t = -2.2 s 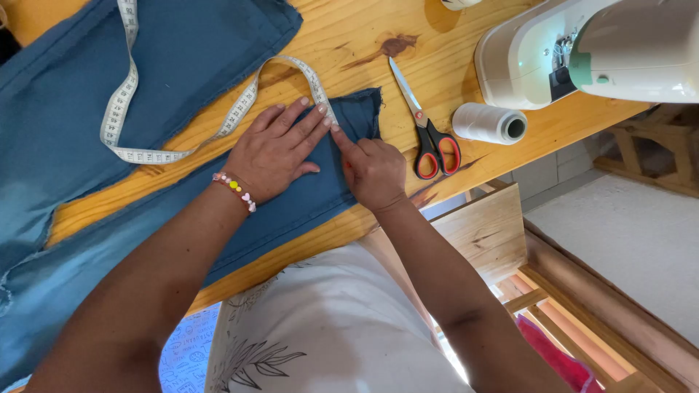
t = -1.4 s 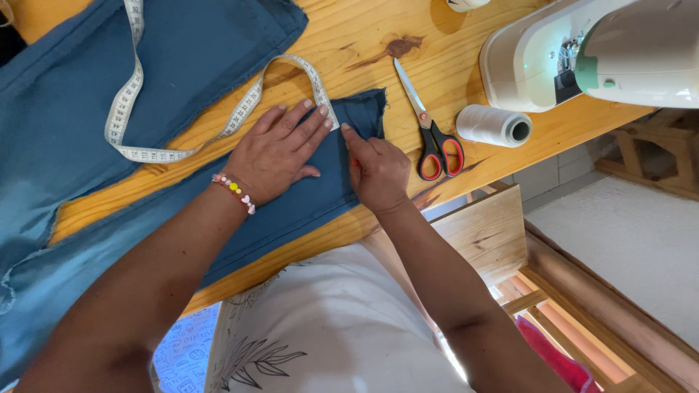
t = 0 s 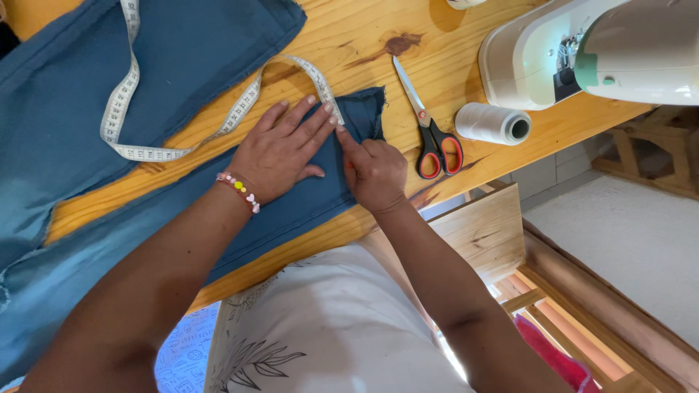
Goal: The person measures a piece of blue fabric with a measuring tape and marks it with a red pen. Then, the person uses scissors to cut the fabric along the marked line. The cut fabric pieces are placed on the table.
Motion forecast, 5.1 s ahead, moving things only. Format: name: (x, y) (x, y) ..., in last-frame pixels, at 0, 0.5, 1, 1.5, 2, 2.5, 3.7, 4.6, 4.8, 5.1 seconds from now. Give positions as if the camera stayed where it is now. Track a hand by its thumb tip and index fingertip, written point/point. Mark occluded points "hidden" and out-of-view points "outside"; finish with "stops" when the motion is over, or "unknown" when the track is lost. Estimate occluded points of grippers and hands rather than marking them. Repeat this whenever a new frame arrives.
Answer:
left hand: (329, 174)/(338, 117) (329, 174)/(337, 117) (329, 169)/(337, 117) (327, 167)/(336, 118) (326, 165)/(340, 114) (307, 182)/(320, 123) (308, 181)/(320, 124) (309, 177)/(322, 126) (307, 183)/(321, 127) (303, 185)/(321, 131)
right hand: (351, 148)/(337, 129) (348, 146)/(335, 126) (350, 147)/(336, 126) (349, 147)/(335, 126) (352, 148)/(339, 129) (348, 149)/(338, 132) (334, 153)/(319, 134) (334, 154)/(321, 136) (354, 144)/(356, 107) (353, 137)/(353, 117)

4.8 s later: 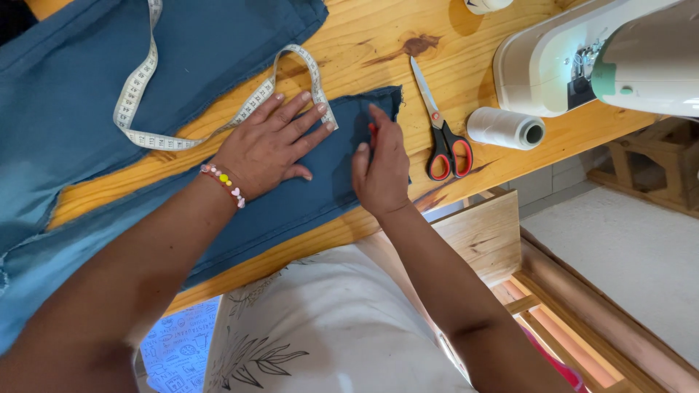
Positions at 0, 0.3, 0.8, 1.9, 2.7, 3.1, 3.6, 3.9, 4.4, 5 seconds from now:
red marking pen: (372, 133) (366, 133) (347, 131) (354, 125) (342, 129) (342, 130) hidden hidden hidden hidden
left hand: (318, 178)/(336, 123) (314, 180)/(335, 128) (316, 181)/(336, 126) (318, 178)/(335, 125) (318, 178)/(335, 126) (318, 177)/(335, 125) (318, 176)/(335, 126) (320, 174)/(335, 125) (317, 184)/(332, 122) (291, 180)/(313, 122)
right hand: (367, 142)/(372, 105) (366, 134)/(368, 114) (345, 134)/(350, 129) (355, 129)/(357, 126) (342, 134)/(345, 130) (345, 132)/(346, 127) (353, 129)/(356, 126) (354, 143)/(336, 122) (351, 140)/(330, 126) (354, 141)/(344, 122)

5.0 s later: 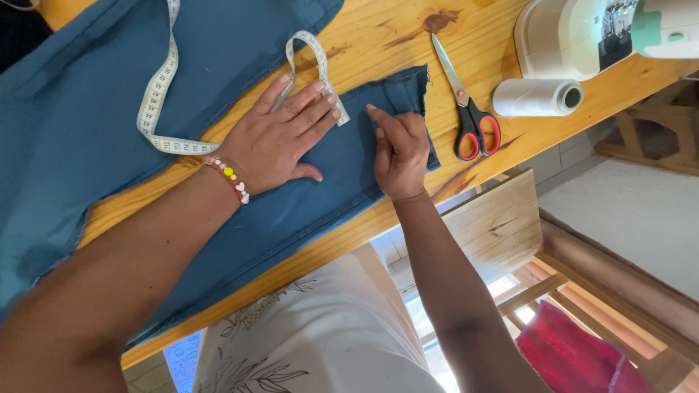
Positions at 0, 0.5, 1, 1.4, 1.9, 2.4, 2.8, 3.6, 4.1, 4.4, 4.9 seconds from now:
right hand: (384, 127)/(372, 108) (379, 134)/(357, 117) (365, 148)/(340, 130) (372, 149)/(351, 133) (379, 149)/(362, 132) (379, 141)/(359, 124) (376, 142)/(355, 124) (371, 142)/(351, 123) (369, 144)/(349, 127) (368, 144)/(348, 128) (372, 142)/(355, 122)

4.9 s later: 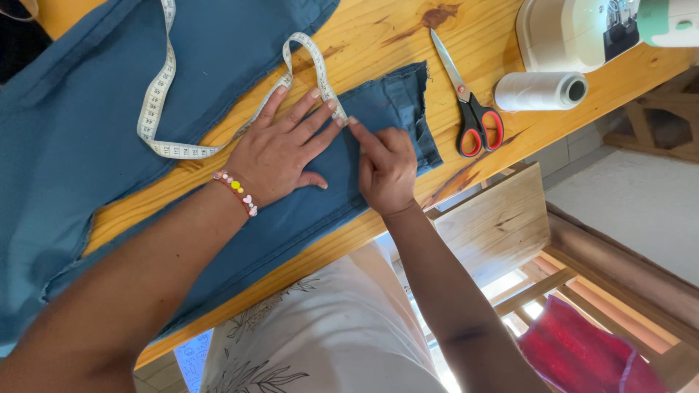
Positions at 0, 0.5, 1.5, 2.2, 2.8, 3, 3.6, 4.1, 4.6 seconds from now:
red marking pen: hidden (355, 123) (369, 115) (382, 109) (370, 118) (367, 118) (365, 119) (365, 120) (330, 139)
left hand: (322, 184)/(343, 120) (323, 182)/(345, 125) (326, 182)/(344, 126) (326, 181)/(344, 125) (313, 196)/(330, 129) (302, 199)/(318, 134) stops
right hand: (371, 142)/(353, 122) (360, 126)/(359, 122) (374, 120)/(373, 119) (387, 115)/(388, 112) (378, 122)/(373, 114) (376, 123)/(369, 115) (373, 123)/(367, 115) (373, 124)/(367, 115) (336, 145)/(335, 144)

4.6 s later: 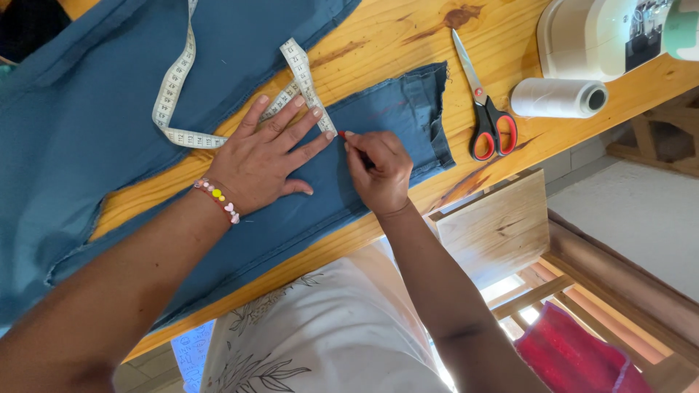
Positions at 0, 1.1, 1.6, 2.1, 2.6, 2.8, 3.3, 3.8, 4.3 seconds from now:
red marking pen: (344, 135) (347, 133) (364, 122) (355, 130) (354, 131) (345, 134) (376, 119) (371, 120) (367, 121)
left hand: (309, 190)/(333, 135) (310, 189)/(333, 135) (310, 189)/(333, 136) (311, 189)/(333, 136) (310, 188)/(332, 134) (311, 188)/(332, 134) (309, 188)/(332, 135) (302, 193)/(325, 136) (297, 195)/(318, 136)
right hand: (350, 142)/(349, 141) (353, 140)/(353, 140) (371, 131)/(369, 131) (361, 137)/(360, 142) (359, 138)/(359, 141) (350, 141)/(349, 141) (382, 127)/(379, 124) (378, 127)/(376, 123) (374, 128)/(374, 125)

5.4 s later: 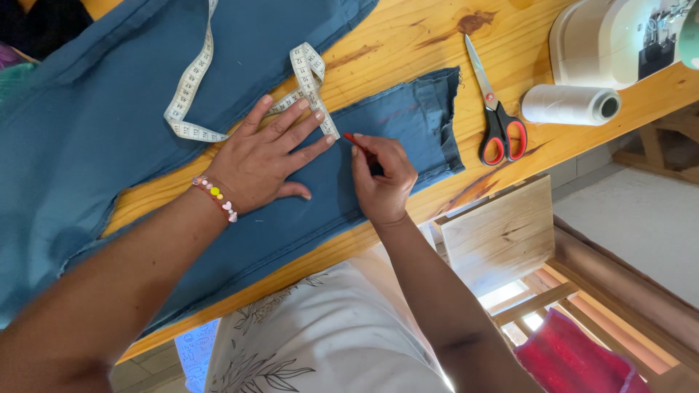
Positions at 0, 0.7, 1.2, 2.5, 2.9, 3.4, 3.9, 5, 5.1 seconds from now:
left hand: (309, 196)/(333, 138) (307, 196)/(330, 141) (309, 195)/(332, 140) (309, 193)/(331, 141) (309, 193)/(330, 140) (309, 193)/(330, 141) (308, 194)/(330, 142) (286, 206)/(306, 153) (284, 207)/(306, 153)
right hand: (358, 146)/(358, 140) (354, 147)/(355, 142) (349, 149)/(349, 150) (350, 149)/(349, 155) (354, 146)/(352, 151) (367, 143)/(365, 141) stops

